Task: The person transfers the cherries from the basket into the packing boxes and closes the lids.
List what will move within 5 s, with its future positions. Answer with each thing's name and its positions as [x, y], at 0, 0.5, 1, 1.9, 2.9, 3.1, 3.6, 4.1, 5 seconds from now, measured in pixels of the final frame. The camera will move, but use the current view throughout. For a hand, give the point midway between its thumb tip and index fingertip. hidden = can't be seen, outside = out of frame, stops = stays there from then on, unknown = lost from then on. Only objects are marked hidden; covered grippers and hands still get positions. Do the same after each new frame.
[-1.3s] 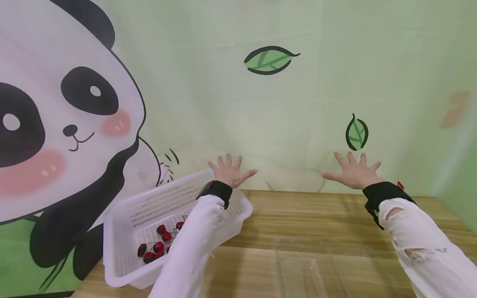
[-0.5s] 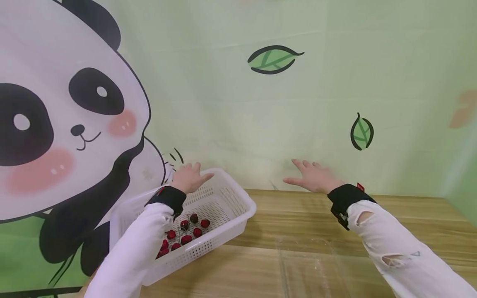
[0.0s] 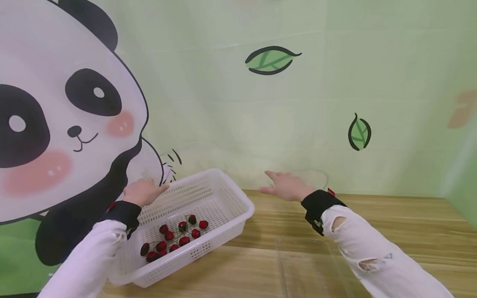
white plastic basket: [180, 226] [180, 226] [180, 226] [197, 220] [229, 216] [234, 214] [250, 212] [251, 212] [260, 207]
left hand: [164, 183] [133, 201] [123, 217] [142, 211] [175, 200] [180, 198] [196, 197] [196, 193] [204, 190]
right hand: [258, 178] [244, 199] [242, 202] [258, 201] [285, 204] [291, 205] [307, 209] [303, 199] [307, 197]

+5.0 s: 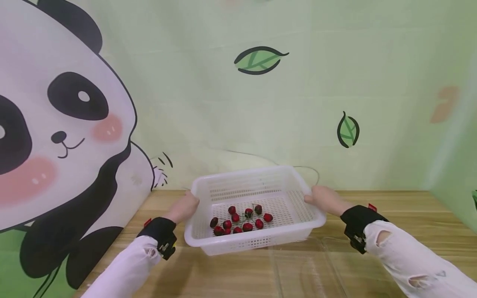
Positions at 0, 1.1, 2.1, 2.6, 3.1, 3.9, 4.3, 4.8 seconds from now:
white plastic basket: [253, 208] [278, 204] [294, 205] stops
left hand: [197, 193] [222, 182] [233, 182] [234, 184] [231, 187] stops
right hand: [299, 195] [321, 198] [336, 199] [336, 198] [336, 198] [344, 186] [324, 168] [290, 184]

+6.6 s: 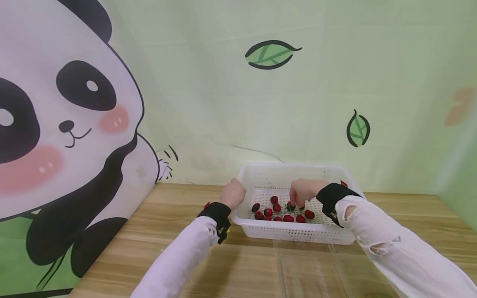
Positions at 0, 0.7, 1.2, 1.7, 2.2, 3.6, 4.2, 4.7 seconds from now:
pair of red cherries on joined stems: [306, 216] [306, 218] [307, 220] [310, 217] [312, 210] [318, 202] [316, 203] [314, 206]
right hand: [289, 201] [292, 207] [293, 204] [296, 198] [299, 192] [307, 184] [306, 185] [305, 187]

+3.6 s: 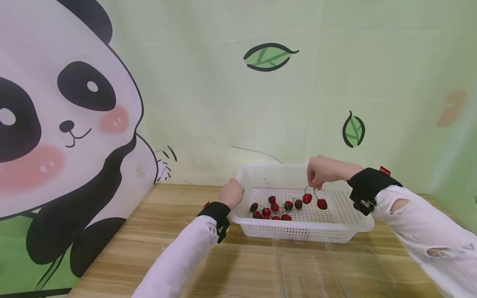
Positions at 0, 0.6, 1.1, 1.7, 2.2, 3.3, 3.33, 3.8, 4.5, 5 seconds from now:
pair of red cherries on joined stems: [315, 200] [313, 202] [311, 204] [306, 219] [305, 230] [306, 250] [306, 250] [306, 254] stops
right hand: [304, 183] [303, 184] [302, 186] [296, 199] [296, 210] [295, 230] [296, 230] [296, 236] stops

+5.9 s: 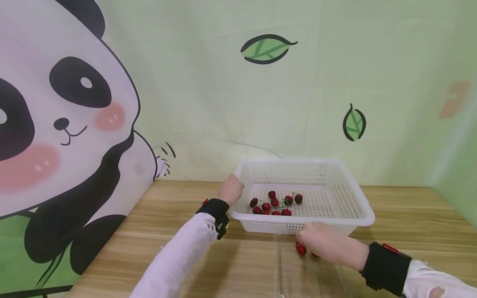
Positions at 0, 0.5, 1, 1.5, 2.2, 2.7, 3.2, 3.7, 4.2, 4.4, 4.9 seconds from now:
right hand: [296, 238] [295, 238] [294, 228] [296, 207] [294, 174] [291, 167] [288, 170] [283, 182] [278, 189] stops

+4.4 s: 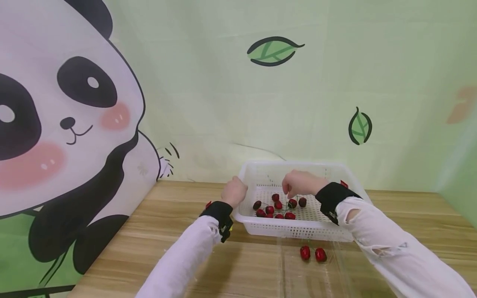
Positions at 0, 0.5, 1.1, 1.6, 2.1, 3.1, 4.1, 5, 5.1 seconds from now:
pair of red cherries on joined stems: [285, 216] [285, 216] [285, 216] [285, 216] [285, 217] [292, 214] [298, 205] [303, 203] [303, 203]
right hand: [280, 194] [280, 194] [280, 197] [281, 201] [284, 203] [288, 198] [294, 191] [298, 187] [299, 186]

